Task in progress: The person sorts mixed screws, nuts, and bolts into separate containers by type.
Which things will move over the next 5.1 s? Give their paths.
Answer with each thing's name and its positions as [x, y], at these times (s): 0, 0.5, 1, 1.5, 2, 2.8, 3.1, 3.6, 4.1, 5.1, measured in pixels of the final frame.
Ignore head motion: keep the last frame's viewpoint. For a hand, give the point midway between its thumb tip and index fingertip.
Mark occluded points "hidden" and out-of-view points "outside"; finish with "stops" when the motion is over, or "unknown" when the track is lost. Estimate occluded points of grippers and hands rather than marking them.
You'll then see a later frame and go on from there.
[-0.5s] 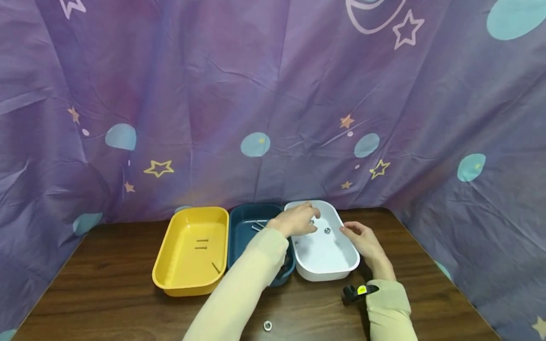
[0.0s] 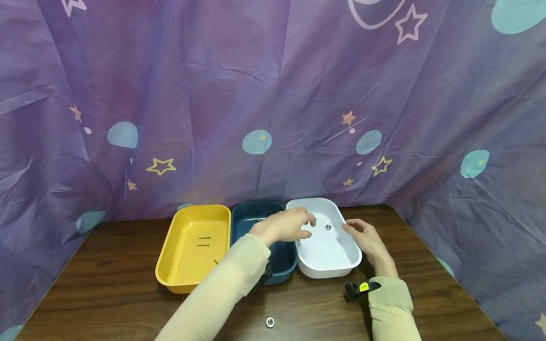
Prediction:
silver hex nut: [270, 322] [270, 322] [270, 322] [270, 322] [271, 321] [271, 320] [271, 320] [272, 317] [285, 311] [309, 261]
left hand: [320, 230] [310, 268] [297, 298] [285, 312] [282, 315] [279, 318] [278, 318] [279, 316] [292, 310] [311, 260]

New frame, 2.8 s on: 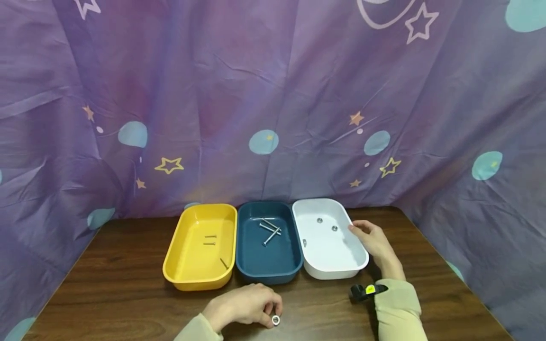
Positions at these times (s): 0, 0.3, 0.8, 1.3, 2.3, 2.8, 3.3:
silver hex nut: [276, 320] [276, 320] [277, 317] [290, 312] [314, 262] [324, 239] [321, 228]
left hand: [283, 318] [283, 318] [284, 316] [297, 311] [316, 261] [327, 239] [324, 227]

